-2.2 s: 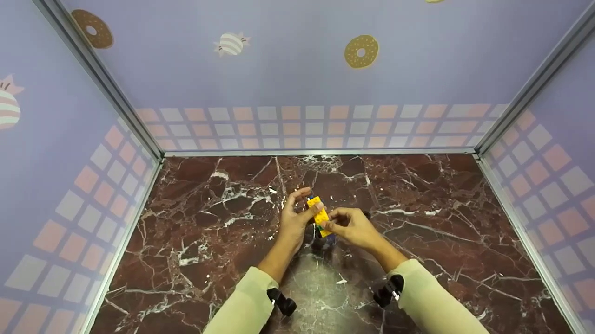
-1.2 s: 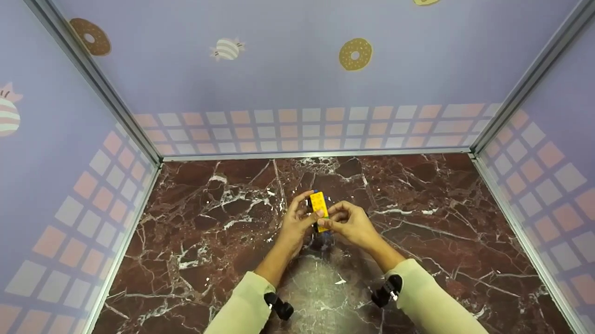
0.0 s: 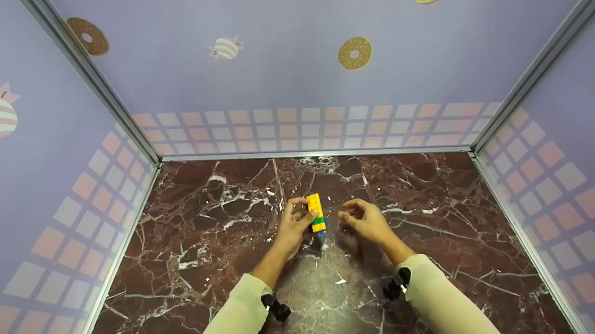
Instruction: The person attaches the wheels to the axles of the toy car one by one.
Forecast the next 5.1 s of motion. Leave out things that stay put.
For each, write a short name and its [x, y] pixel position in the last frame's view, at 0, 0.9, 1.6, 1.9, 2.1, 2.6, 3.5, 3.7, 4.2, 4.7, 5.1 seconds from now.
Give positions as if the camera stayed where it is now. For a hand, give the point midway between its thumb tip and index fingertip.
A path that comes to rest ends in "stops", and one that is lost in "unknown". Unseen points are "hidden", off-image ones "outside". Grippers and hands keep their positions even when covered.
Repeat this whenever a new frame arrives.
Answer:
small black toy wheel: [364, 215] [364, 215] [364, 218] [365, 216] [363, 214] [344, 207] [330, 206] stops
left hand: [309, 203] [309, 207] [309, 208] [309, 208] [310, 208] [314, 212] stops
right hand: [338, 207] [353, 211] [357, 216] [358, 214] [356, 210] [339, 203] [326, 203] stops

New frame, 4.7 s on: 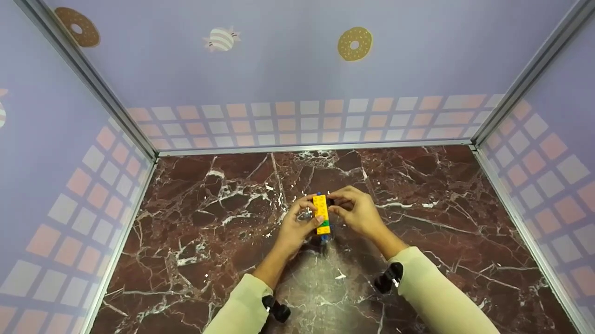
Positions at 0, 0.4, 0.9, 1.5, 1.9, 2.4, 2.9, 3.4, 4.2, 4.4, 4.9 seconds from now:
right hand: [325, 200] [325, 198] [328, 195] [326, 197] [325, 198] [326, 197] [327, 197] [327, 196] [326, 197] [330, 196] [346, 202]

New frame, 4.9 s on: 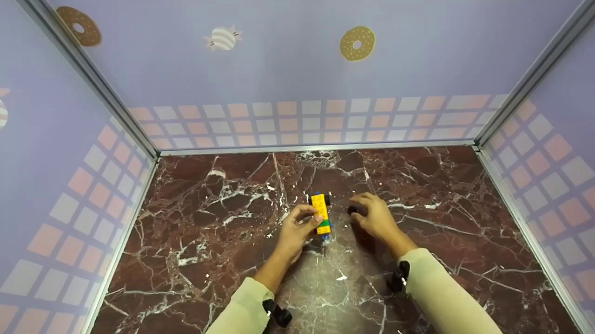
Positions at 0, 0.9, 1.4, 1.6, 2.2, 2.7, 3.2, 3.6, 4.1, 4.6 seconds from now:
small black toy wheel: [352, 211] [357, 216] [354, 215] [350, 214] [338, 217] [332, 222] stops
left hand: [316, 211] [313, 206] [314, 202] stops
right hand: [348, 203] [350, 214] [348, 212] [344, 210] [333, 213] [328, 220] stops

